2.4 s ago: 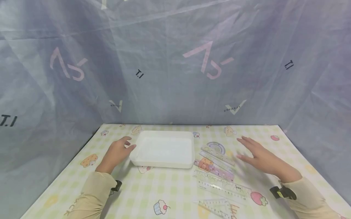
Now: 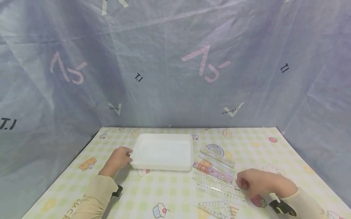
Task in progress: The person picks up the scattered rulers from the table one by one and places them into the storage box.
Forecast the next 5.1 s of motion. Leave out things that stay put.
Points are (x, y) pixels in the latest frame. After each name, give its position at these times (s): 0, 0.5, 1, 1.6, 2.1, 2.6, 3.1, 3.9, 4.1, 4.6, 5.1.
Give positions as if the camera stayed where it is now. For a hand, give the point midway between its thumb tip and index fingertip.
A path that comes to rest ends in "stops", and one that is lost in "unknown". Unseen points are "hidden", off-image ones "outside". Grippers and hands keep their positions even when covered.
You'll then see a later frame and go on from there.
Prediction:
clear stencil ruler: (220, 184) (220, 184) (221, 184) (221, 183) (222, 176) (219, 168) (220, 158) (179, 147) (172, 150) (167, 158) (164, 161)
right hand: (247, 193) (247, 193) (246, 191) (246, 188) (247, 181) (242, 174) (243, 165) (200, 151) (191, 152) (183, 156) (181, 160)

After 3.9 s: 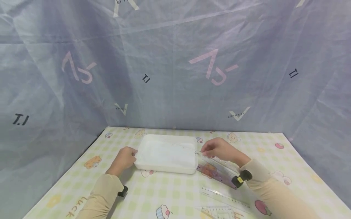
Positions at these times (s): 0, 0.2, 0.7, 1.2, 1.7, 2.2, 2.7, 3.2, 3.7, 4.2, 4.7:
clear stencil ruler: (184, 148) (176, 151) (171, 159) (168, 162) stops
right hand: (204, 153) (195, 154) (187, 158) (185, 162) (185, 163) (185, 162) (185, 161) (190, 159) (206, 166) (218, 181) (219, 202)

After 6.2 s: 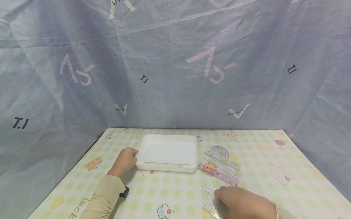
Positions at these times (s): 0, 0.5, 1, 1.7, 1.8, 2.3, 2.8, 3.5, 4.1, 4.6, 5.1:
clear triangle ruler: (217, 212) (217, 212) (218, 213) (219, 214) (219, 214) (220, 212) (220, 203) (205, 173) (191, 156) (182, 152) (179, 154)
right hand: (219, 218) (226, 215) (224, 211) (222, 210) (221, 210) (223, 209) (221, 196) (211, 168) (196, 153) (187, 149) (183, 150)

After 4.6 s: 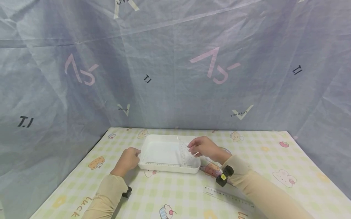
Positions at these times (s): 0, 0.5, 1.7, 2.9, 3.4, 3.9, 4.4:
clear triangle ruler: (185, 153) (181, 155) (180, 158) stops
right hand: (189, 150) (185, 151) (184, 152) (224, 166) (229, 173) (233, 185) (240, 198)

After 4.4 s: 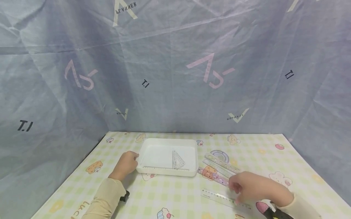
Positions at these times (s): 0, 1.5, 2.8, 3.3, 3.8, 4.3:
right hand: (236, 199) (239, 207) (240, 205) (240, 204) (239, 204) (242, 197)

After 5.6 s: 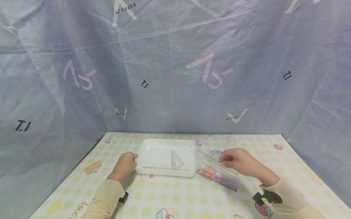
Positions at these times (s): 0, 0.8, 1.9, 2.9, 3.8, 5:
clear straight ruler: (216, 164) (186, 151) (178, 155) (176, 165) stops
right hand: (221, 164) (196, 155) (187, 158) (185, 159) (193, 159) (224, 168)

